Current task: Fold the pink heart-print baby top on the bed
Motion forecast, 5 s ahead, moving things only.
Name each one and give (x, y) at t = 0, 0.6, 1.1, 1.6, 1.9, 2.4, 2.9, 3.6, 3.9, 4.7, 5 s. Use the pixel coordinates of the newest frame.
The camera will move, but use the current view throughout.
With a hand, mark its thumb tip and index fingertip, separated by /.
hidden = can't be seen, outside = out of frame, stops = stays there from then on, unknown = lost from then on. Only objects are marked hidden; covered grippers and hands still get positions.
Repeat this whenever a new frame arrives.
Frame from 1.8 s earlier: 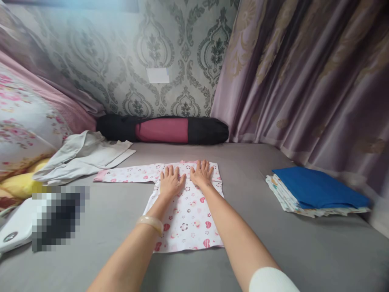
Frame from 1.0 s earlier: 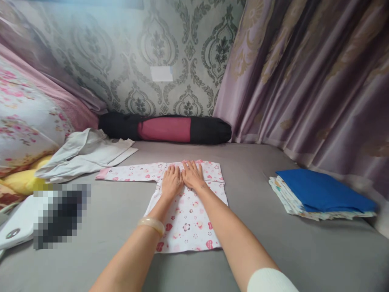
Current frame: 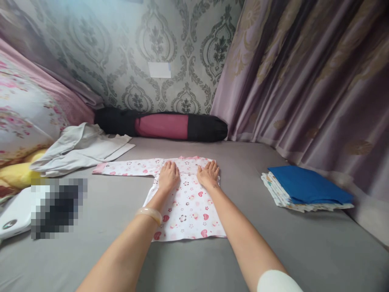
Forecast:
pink heart-print baby top: (185, 195) (180, 196) (179, 196) (180, 194) (177, 195) (181, 195) (186, 195) stops
left hand: (177, 168)/(176, 164) (139, 161)/(138, 160) (110, 170)/(99, 168) (107, 158)/(106, 153) (118, 138)/(117, 131) (164, 146)/(164, 136) (191, 167)/(196, 154) (189, 171)/(196, 166) (173, 171)/(176, 167) (175, 168)/(168, 164) (181, 169)/(167, 164)
right hand: (200, 166)/(211, 162) (171, 168)/(174, 160) (162, 168)/(164, 162) (160, 167)/(162, 162) (159, 167)/(160, 163) (200, 160)/(195, 157) (205, 163)/(200, 160) (203, 159)/(198, 157) (205, 159)/(201, 158) (210, 161)/(207, 161) (211, 161)/(208, 160)

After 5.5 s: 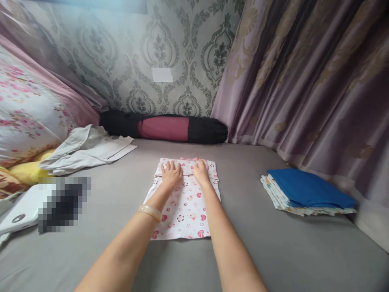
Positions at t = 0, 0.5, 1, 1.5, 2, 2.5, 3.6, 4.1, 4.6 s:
left hand: (181, 170)/(180, 164) (180, 168)/(178, 161) (180, 167)/(176, 161) (180, 167)/(176, 161) (181, 168)/(177, 162) (178, 167)/(172, 161) (157, 190)/(151, 185) (143, 228)/(146, 208) (141, 211)/(144, 199)
right hand: (196, 164)/(196, 158) (182, 170)/(182, 164) (188, 167)/(189, 160) (190, 168)/(191, 162) (196, 169)/(198, 161) (203, 168)/(204, 162) (218, 186)/(217, 181) (223, 226)/(216, 217) (227, 211)/(222, 212)

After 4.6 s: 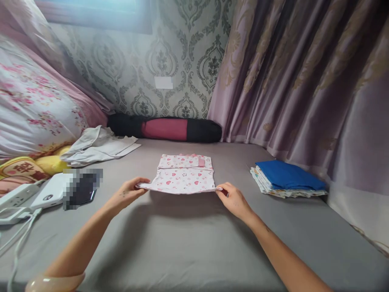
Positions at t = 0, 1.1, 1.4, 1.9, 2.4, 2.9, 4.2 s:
pink heart-print baby top: (184, 175) (185, 167) stops
left hand: (149, 189)/(150, 183) (158, 157)/(159, 158) (160, 154)/(160, 157) (162, 154)/(161, 156) (162, 158)/(158, 165) (162, 174)/(157, 177) (179, 164)/(180, 158)
right hand: (218, 190)/(215, 192) (209, 160)/(211, 162) (208, 157)/(210, 159) (208, 157)/(209, 159) (212, 160)/(212, 165) (211, 174)/(213, 179) (185, 163)/(185, 157)

